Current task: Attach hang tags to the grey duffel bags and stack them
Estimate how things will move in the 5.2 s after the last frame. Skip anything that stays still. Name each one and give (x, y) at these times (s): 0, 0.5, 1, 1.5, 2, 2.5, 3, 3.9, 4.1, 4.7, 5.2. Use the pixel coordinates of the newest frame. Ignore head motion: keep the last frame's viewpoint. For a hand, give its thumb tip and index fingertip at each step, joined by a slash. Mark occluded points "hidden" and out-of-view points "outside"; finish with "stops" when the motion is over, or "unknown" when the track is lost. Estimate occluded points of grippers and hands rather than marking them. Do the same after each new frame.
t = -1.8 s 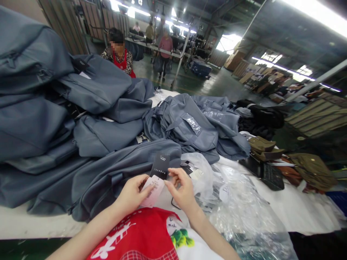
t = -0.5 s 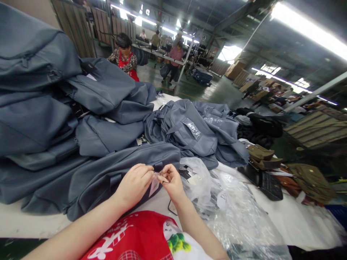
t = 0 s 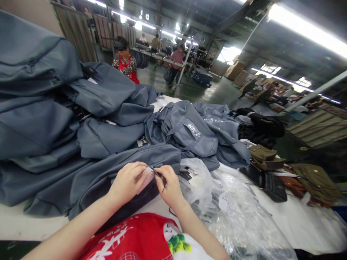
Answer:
black and white hang tags: (147, 179) (147, 180) (149, 182) (148, 177) (149, 192) (143, 189) (105, 221) (69, 231) (76, 221) (98, 203) (111, 193)
grey duffel bag: (120, 177) (120, 177) (120, 177) (120, 177) (120, 177) (120, 177) (120, 177) (120, 177) (116, 185) (108, 192) (122, 189)
left hand: (148, 173)/(148, 173) (146, 180)/(146, 183) (143, 172)/(146, 172) (146, 175)/(148, 174) (149, 183)/(149, 177) (146, 182)/(147, 184) (120, 195)/(119, 195) (75, 192)/(78, 198) (81, 183)/(84, 190) (103, 168)/(106, 169) (117, 172)/(120, 170)
right hand: (158, 177)/(155, 170) (161, 183)/(155, 183) (152, 178)/(156, 179) (158, 174)/(157, 176) (172, 166)/(166, 166) (161, 165)/(155, 166) (145, 166)/(140, 167) (114, 199)/(113, 203) (131, 175)/(128, 172) (112, 159)/(114, 164) (120, 164)/(122, 167)

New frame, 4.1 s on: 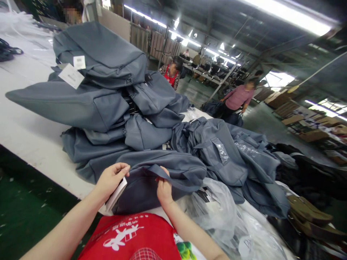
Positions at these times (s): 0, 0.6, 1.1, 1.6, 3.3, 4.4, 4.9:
black and white hang tags: (116, 195) (130, 188) (139, 184) (143, 180) (148, 185) (170, 21) (185, 115)
grey duffel bag: (156, 179) (156, 184) (159, 185) (160, 181) (160, 177) (183, 36) (180, 99)
left hand: (131, 167)/(129, 172) (147, 160)/(146, 161) (152, 167)/(153, 166) (152, 157)/(149, 161) (148, 162)/(145, 152) outside (166, 159)/(163, 155)
right hand: (162, 174)/(159, 170) (156, 155)/(155, 159) (157, 162)/(158, 164) (168, 180)/(162, 181) (150, 193)/(150, 194) unknown

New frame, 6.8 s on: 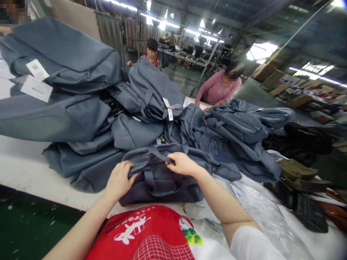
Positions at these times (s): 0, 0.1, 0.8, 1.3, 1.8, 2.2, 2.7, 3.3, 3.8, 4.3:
grey duffel bag: (162, 176) (165, 171) (161, 178) (163, 180) (158, 182) (154, 181) (149, 192) (148, 189) (153, 192) (147, 198)
grey shoulder strap with clips: hidden hidden hidden hidden hidden hidden hidden (160, 143) (146, 141) (100, 206)
left hand: (136, 173)/(134, 167) (136, 173)/(134, 169) (155, 171)/(156, 166) (157, 164)/(156, 166) (106, 175)/(102, 181) (114, 175)/(117, 176) (129, 196)/(121, 183) (117, 204)/(108, 203) (116, 204)/(106, 185) (113, 202)/(113, 192)
right hand: (170, 163)/(167, 162) (184, 141)/(181, 138) (172, 153)/(179, 158) (172, 158)/(179, 163) (169, 160)/(176, 164) (171, 158)/(177, 163) (171, 171)/(177, 178) (163, 149)/(161, 149) (147, 145)/(152, 144) (87, 200)/(96, 201)

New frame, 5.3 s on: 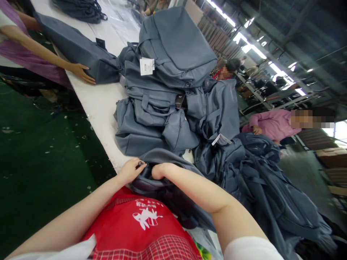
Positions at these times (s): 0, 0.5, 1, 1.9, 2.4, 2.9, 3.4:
left hand: (146, 165)/(146, 168) (142, 168)/(141, 171) (140, 165)/(139, 168) (137, 164)/(135, 166) (138, 167)/(138, 170) (148, 176)/(154, 165) (155, 175)/(165, 157)
right hand: (153, 180)/(153, 180) (147, 179)/(143, 173) (137, 175)/(140, 174) (140, 167)/(139, 168) (142, 165)/(140, 166) (153, 192)/(160, 196) (169, 179)/(168, 175)

